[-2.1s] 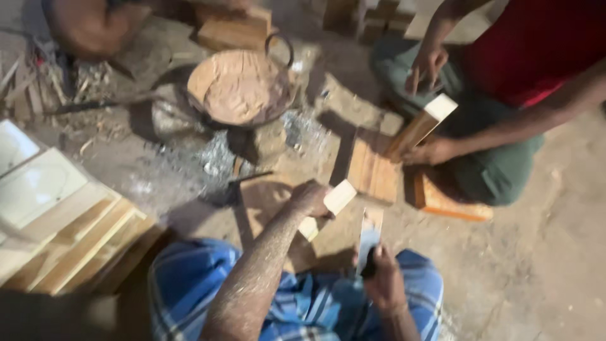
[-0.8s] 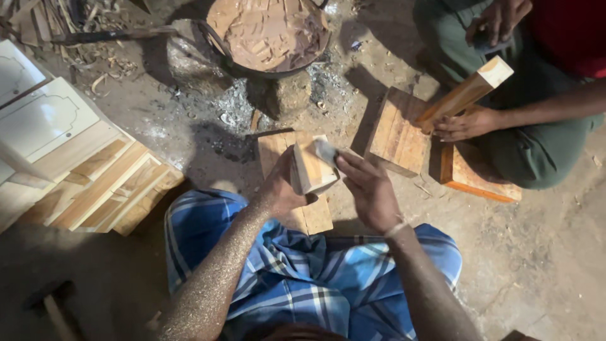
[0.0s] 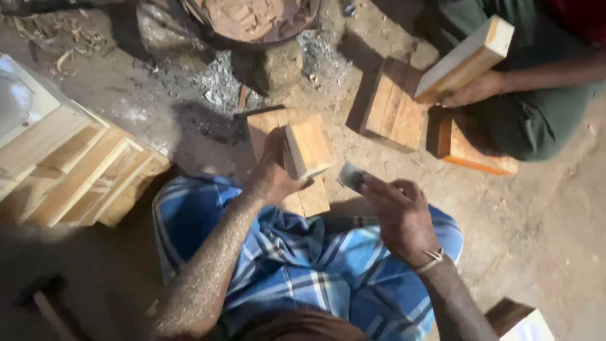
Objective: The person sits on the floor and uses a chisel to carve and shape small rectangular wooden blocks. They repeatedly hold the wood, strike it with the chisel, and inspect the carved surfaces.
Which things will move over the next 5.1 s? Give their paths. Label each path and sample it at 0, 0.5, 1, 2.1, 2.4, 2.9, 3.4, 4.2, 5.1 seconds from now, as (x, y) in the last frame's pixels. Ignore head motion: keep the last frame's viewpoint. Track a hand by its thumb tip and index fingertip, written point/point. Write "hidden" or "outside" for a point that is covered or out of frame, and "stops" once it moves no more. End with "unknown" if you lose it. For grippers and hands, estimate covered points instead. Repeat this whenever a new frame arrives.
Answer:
putty knife with black handle: (362, 183) (288, 31) (288, 29) (324, 207) (349, 211) (337, 195) (319, 172) (331, 156) (345, 222)
small wooden box with white face: (308, 150) (292, 161) (294, 164) (287, 158) (283, 156) (286, 136) (290, 136) (291, 162) (298, 161)
left hand: (312, 183)/(290, 130) (291, 155)/(272, 143) (276, 151)/(270, 146) (287, 167)/(272, 160) (305, 154)/(276, 118) (301, 133)/(268, 96) (311, 135)/(263, 100) (282, 172)/(298, 150) (298, 152)/(265, 132)
right hand: (381, 210)/(365, 190) (300, 45)/(287, 36) (285, 33)/(288, 35) (341, 224)/(328, 213) (352, 236)/(350, 221) (342, 212)/(338, 191) (332, 201)/(320, 183) (335, 175)/(334, 152) (358, 248)/(346, 236)

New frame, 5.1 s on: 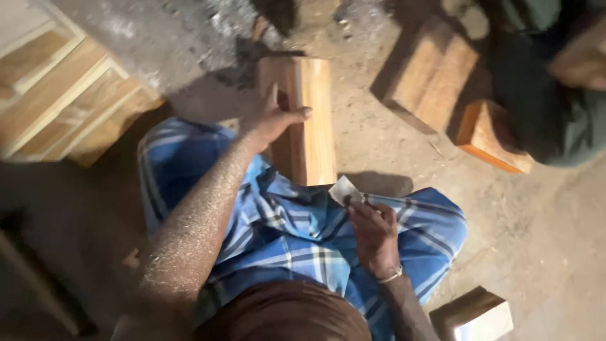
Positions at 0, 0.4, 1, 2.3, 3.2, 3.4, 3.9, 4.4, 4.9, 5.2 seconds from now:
putty knife with black handle: (352, 198) (395, 182) (387, 98) (409, 175) (408, 186) (423, 196) hidden hidden hidden (512, 247)
small wooden box with white face: (311, 121) (329, 123) (325, 128) (335, 133) (336, 132) (322, 129) (363, 271) (415, 277) (462, 282) (489, 286)
left hand: (313, 111)/(278, 80) (329, 159)/(306, 78) (326, 161)/(303, 89) (347, 178)/(332, 98) (348, 179)/(328, 99) (325, 176)/(312, 105) (391, 237)/(388, 220) (378, 202)/(393, 177) outside (229, 121)/(257, 108)
right hand: (361, 227)/(352, 213) (392, 206)/(399, 181) (400, 141)/(385, 112) (407, 203)/(413, 177) (419, 224)/(410, 204) (423, 219)/(425, 195) (417, 330)/(409, 298) unknown

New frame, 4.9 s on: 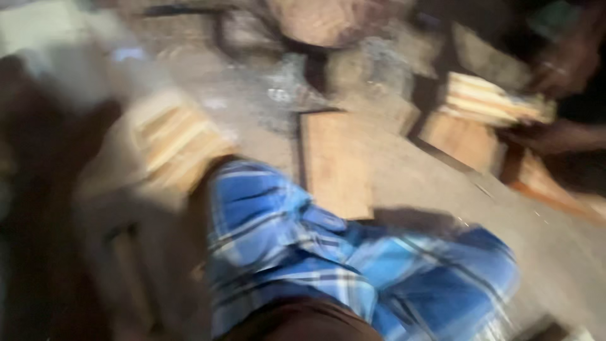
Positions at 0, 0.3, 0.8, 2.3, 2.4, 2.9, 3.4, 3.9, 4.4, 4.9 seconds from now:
putty knife with black handle: hidden (568, 298) (424, 196) (379, 151) (383, 146) (325, 221) (383, 95) (373, 116) (364, 134) (355, 122)
small striped wooden box with white face: hidden (308, 160) (343, 170) (336, 177) (337, 177) (341, 171) (327, 160) (335, 159) stops
left hand: (59, 85)/(37, 75) (267, 161)/(290, 152) (331, 178)/(333, 154) (333, 167)/(336, 157) (334, 169)/(338, 159) (333, 162)/(335, 152) (350, 172)/(322, 136) (348, 157)/(332, 132) (327, 154)/(323, 138) (327, 153)/(323, 137)
right hand: (565, 317)/(570, 312) (534, 301)/(541, 293) (440, 205)/(423, 189) (381, 166)/(380, 149) (390, 160)/(389, 146) (333, 239)/(324, 219) (387, 112)/(387, 97) (347, 35)/(353, 39) (360, 147)/(361, 127) (362, 143)/(353, 131)

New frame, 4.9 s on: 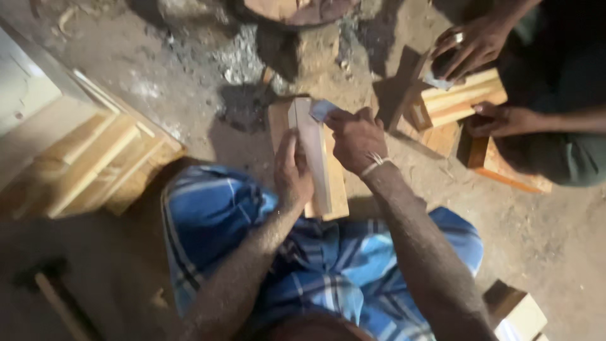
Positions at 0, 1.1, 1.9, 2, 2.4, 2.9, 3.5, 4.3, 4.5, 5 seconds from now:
putty knife with black handle: (330, 115) (328, 124) (365, 225) (379, 222) (402, 206) (383, 141) (402, 206) (368, 178) (394, 152) (401, 228)
small striped wooden box with white face: (310, 157) (319, 156) (320, 151) (321, 150) (341, 148) (338, 158) (335, 169) (342, 175) (343, 176) (347, 179)
left hand: (300, 151)/(294, 132) (290, 168)/(302, 136) (328, 136)/(303, 114) (339, 136)/(304, 107) (364, 140)/(318, 83) (339, 191)/(311, 121) (341, 210)/(302, 132) (349, 215)/(319, 141) stops
right hand: (338, 138)/(328, 125) (337, 140)/(335, 119) (375, 248)/(365, 235) (379, 245)/(380, 231) (397, 229)/(407, 201) (391, 169)/(381, 148) (423, 248)/(404, 221) (388, 207)/(387, 187) (396, 186)/(390, 164) (423, 263)/(406, 239)

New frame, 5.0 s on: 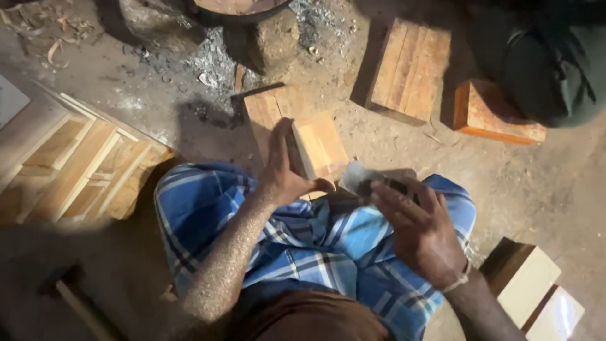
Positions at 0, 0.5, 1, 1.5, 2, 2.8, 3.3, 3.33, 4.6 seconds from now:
putty knife with black handle: (371, 184) (328, 133) (303, 79) (343, 194) (336, 137) (332, 159) (383, 186) (376, 181) (360, 87)
small striped wooden box with white face: (318, 149) (291, 133) (293, 135) (292, 131) (297, 138) (295, 138) (294, 127) (286, 125) (319, 152)
left hand: (332, 187)/(285, 118) (284, 108)/(273, 99) (279, 115)/(273, 104) (311, 120)/(272, 92) (293, 160)/(308, 137) (286, 174)/(294, 144) (299, 150)/(310, 111) (294, 144)/(307, 115) (284, 162)/(299, 120)
right hand: (397, 214)/(376, 192) (330, 151)/(329, 129) (320, 101)/(302, 85) (351, 217)/(343, 204) (341, 158)/(339, 134) (352, 180)/(338, 158) (383, 206)/(382, 181) (379, 202)/(377, 178) (366, 118)/(366, 95)

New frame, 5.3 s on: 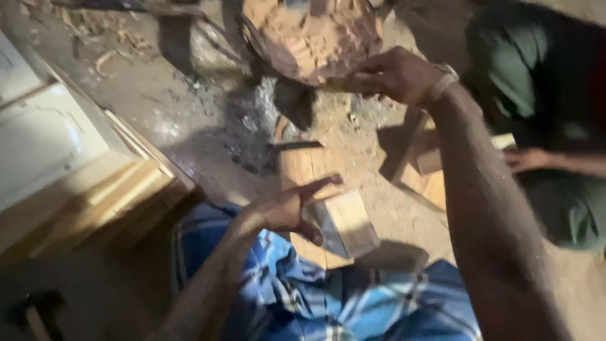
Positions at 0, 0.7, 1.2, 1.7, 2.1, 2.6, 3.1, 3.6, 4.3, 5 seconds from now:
putty knife with black handle: (352, 82) (373, 190) (388, 243) (405, 267) (407, 258) (370, 198) (390, 257) (401, 264) (396, 263) (402, 264)
small striped wooden box with white face: (343, 224) (328, 204) (328, 207) (316, 179) (331, 225) (318, 211) (320, 217) (320, 218) (324, 217) (333, 214)
left hand: (321, 237)/(334, 173) (330, 241)/(296, 180) (338, 245)/(302, 182) (305, 210)/(285, 166) (298, 233)/(324, 197) (276, 206)/(288, 184) (283, 215)/(320, 191) (292, 235)/(318, 196) (295, 236)/(320, 195) (308, 229)/(319, 186)
right hand: (353, 89)/(346, 72) (379, 217)/(375, 198) (407, 274)/(385, 247) (408, 292)/(408, 272) (412, 286)/(411, 259) (385, 227)/(364, 210) (423, 300)/(392, 271) (408, 270)/(397, 262) (387, 271)/(382, 261) (373, 276)/(381, 267)

